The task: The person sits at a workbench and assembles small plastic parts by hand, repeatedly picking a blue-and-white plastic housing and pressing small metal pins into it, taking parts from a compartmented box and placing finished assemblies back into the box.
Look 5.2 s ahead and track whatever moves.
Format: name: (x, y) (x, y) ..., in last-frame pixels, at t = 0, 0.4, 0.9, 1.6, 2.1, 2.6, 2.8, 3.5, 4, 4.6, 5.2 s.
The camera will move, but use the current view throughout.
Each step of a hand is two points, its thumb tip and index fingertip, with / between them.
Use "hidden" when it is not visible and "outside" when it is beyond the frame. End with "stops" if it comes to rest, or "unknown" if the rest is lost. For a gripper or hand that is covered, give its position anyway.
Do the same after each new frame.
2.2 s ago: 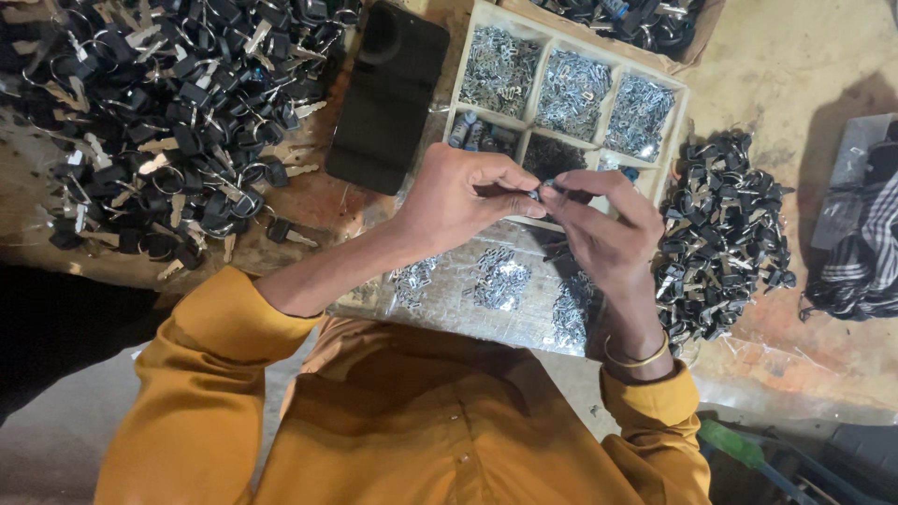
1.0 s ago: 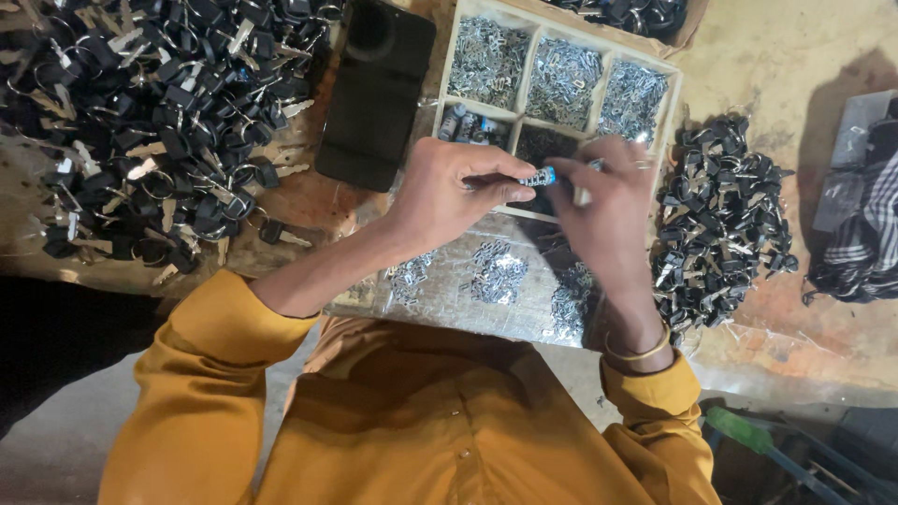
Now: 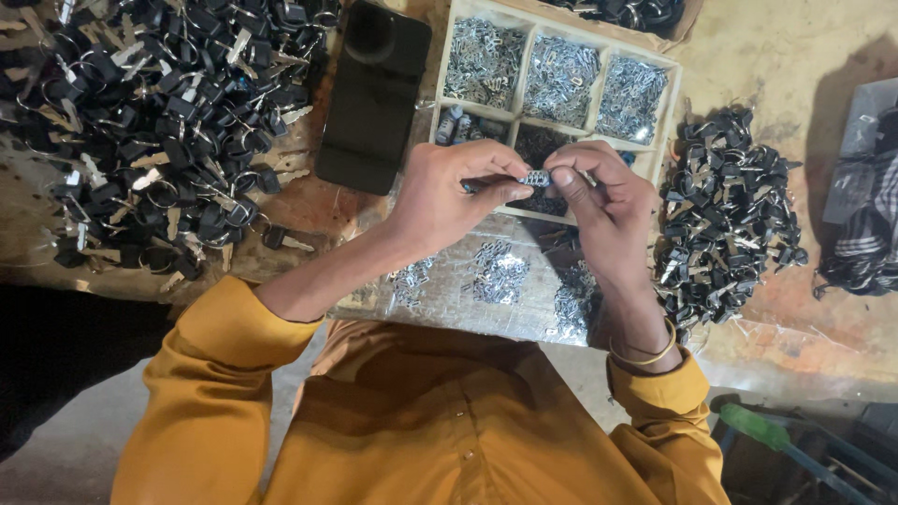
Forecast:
blue-capped lock cylinder: (536, 178) (534, 178) (535, 176) (529, 177) (537, 173) (538, 165) (527, 184) (463, 321) (467, 314) (474, 315) (491, 343)
left hand: (526, 192)/(525, 171) (523, 190)/(521, 173) (522, 190)/(521, 174) (521, 191)/(523, 176) (522, 188)/(525, 175) (525, 179)/(519, 162) (507, 200)/(504, 187) (452, 334)/(452, 313) (457, 327)/(455, 311) (463, 332)/(465, 318) (481, 355)/(484, 338)
right hand: (556, 174)/(551, 165) (552, 175)/(547, 168) (549, 172)/(547, 164) (539, 178)/(539, 167) (572, 173)/(553, 145) (572, 247)/(576, 233) (556, 259)/(571, 252) (504, 339)/(530, 308) (504, 338)/(510, 331) (491, 326)/(503, 316) (523, 352)/(529, 335)

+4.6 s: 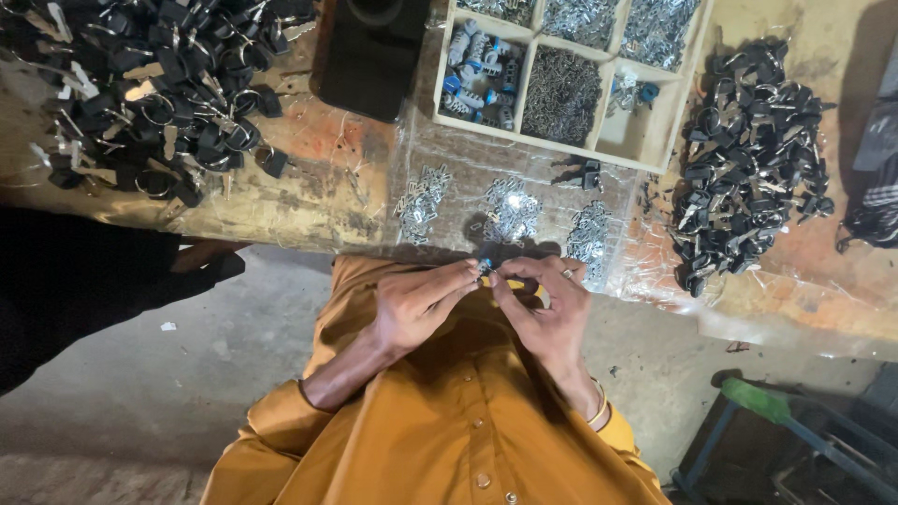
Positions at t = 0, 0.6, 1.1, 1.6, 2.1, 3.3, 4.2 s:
blue-capped lock cylinder: (483, 267) (500, 296) (466, 268) (469, 262) (474, 261) (440, 258) (426, 258)
left hand: (471, 284)/(473, 269) (489, 309)/(492, 291) (461, 282)/(456, 262) (464, 277)/(457, 257) (469, 274)/(462, 256) (433, 270)/(431, 251) (427, 264)/(419, 247)
right hand: (499, 280)/(512, 269) (531, 307)/(539, 289) (543, 284)/(545, 280) (572, 268)/(577, 266) (511, 276)/(513, 268) (478, 276)/(473, 269) (451, 274)/(447, 257)

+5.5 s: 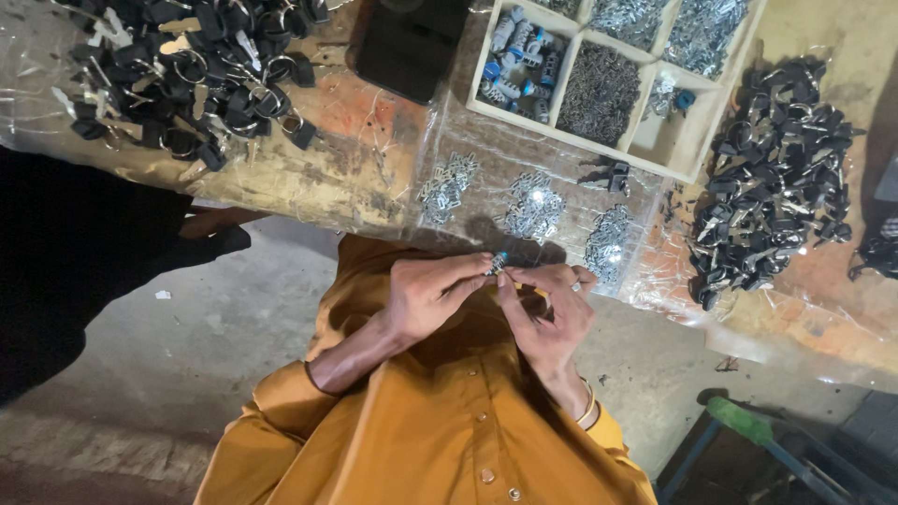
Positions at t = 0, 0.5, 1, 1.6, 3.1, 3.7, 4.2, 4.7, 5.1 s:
blue-capped lock cylinder: (495, 264) (489, 274) (473, 260) (489, 255) (486, 250) (499, 274) (500, 275) (493, 267) (488, 272)
black-headed keys on a ring: (609, 174) (609, 174) (609, 174) (609, 174) (609, 174) (609, 174) (620, 195) (553, 272) (540, 283)
left hand: (490, 275)/(491, 255) (481, 288)/(477, 269) (461, 277)/(460, 255) (478, 269)/(477, 247) (473, 267)/(475, 247) (487, 298)/(499, 282) (498, 287)/(495, 264) (492, 275)/(486, 253) (490, 286)/(484, 264)
right hand: (504, 280)/(516, 275) (557, 286)/(576, 271) (544, 295)/(562, 283) (507, 277)/(513, 260) (493, 266)/(506, 262) (496, 293)/(509, 273) (610, 210)/(633, 201) (530, 278)/(536, 257) (518, 286)/(524, 268)

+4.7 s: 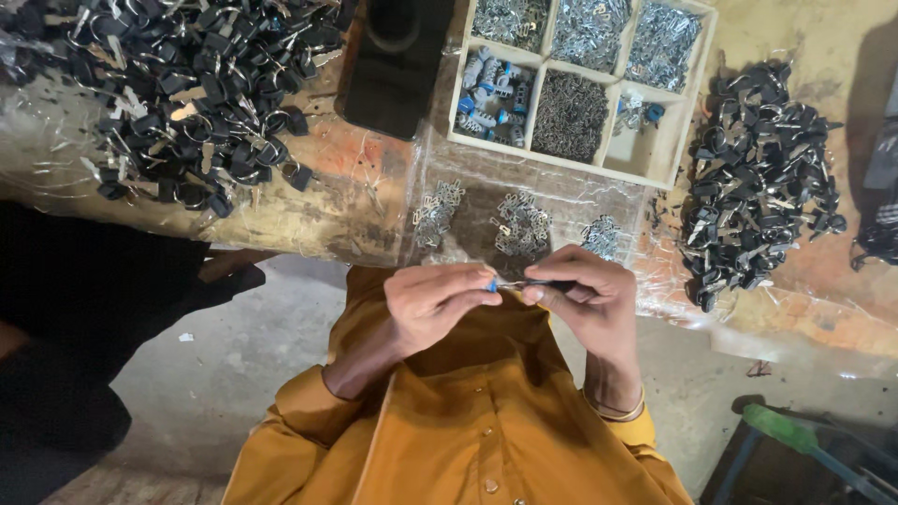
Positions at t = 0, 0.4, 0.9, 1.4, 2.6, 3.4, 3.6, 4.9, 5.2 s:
blue-capped lock cylinder: (491, 285) (487, 289) (493, 283) (486, 281) (506, 305) (472, 262) (470, 260) (483, 260) (484, 261)
black-headed keys on a ring: (547, 285) (534, 296) (540, 290) (543, 284) (530, 290) (517, 280) (507, 279) hidden hidden
left hand: (491, 292)/(482, 271) (490, 303)/(481, 283) (487, 290)/(487, 273) (476, 280)/(442, 277) (493, 302)/(440, 296) (470, 276)/(465, 261) (468, 274)/(462, 260) (470, 278)/(477, 259) (471, 283)/(476, 264)
right hand: (530, 292)/(533, 271) (518, 301)/(522, 283) (523, 293)/(528, 282) (547, 287)/(550, 281) (507, 315)/(509, 291) (519, 289)/(525, 271) (505, 286)/(510, 267) (491, 274)/(490, 266) (490, 274)/(490, 269)

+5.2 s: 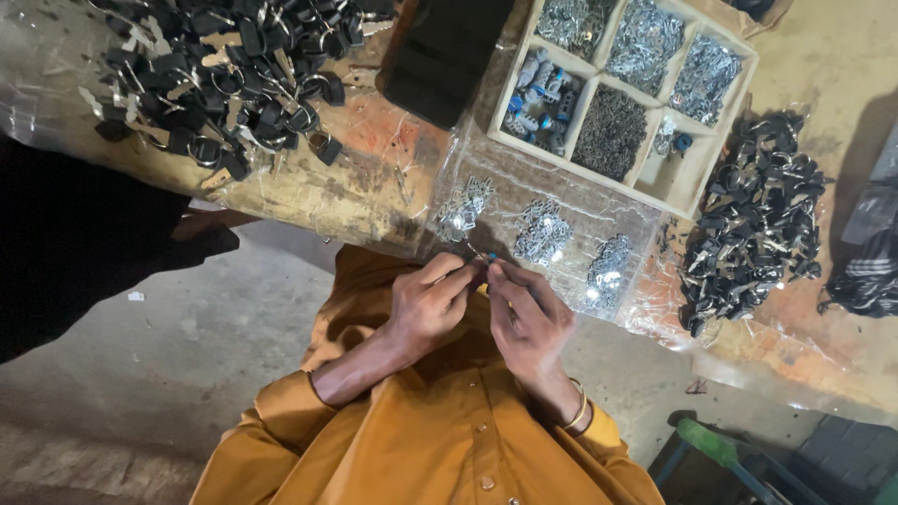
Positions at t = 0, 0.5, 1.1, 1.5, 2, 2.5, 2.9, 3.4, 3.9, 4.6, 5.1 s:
blue-capped lock cylinder: (488, 261) (485, 264) (486, 284) (493, 297) (492, 306) (481, 298) (485, 300) (502, 321) hidden hidden hidden
black-headed keys on a ring: hidden (517, 277) (513, 296) (511, 306) (505, 311) (539, 302) (520, 305) (528, 313) hidden hidden hidden
left hand: (470, 281)/(480, 263) (481, 280)/(481, 257) (482, 299)/(487, 273) (478, 297)/(483, 285) (478, 308)/(484, 294) (469, 294)/(438, 284) (474, 298)/(432, 285) (480, 335)/(452, 316) (479, 322)/(466, 311) (489, 195)/(480, 185) (516, 128)/(506, 110)
right hand: (493, 275)/(496, 271) (509, 276)/(518, 268) (507, 298)/(520, 288) (508, 306)/(521, 299) (501, 313)/(517, 314) (535, 305)/(543, 296) (525, 316)/(523, 307) (545, 320)/(523, 306) unknown

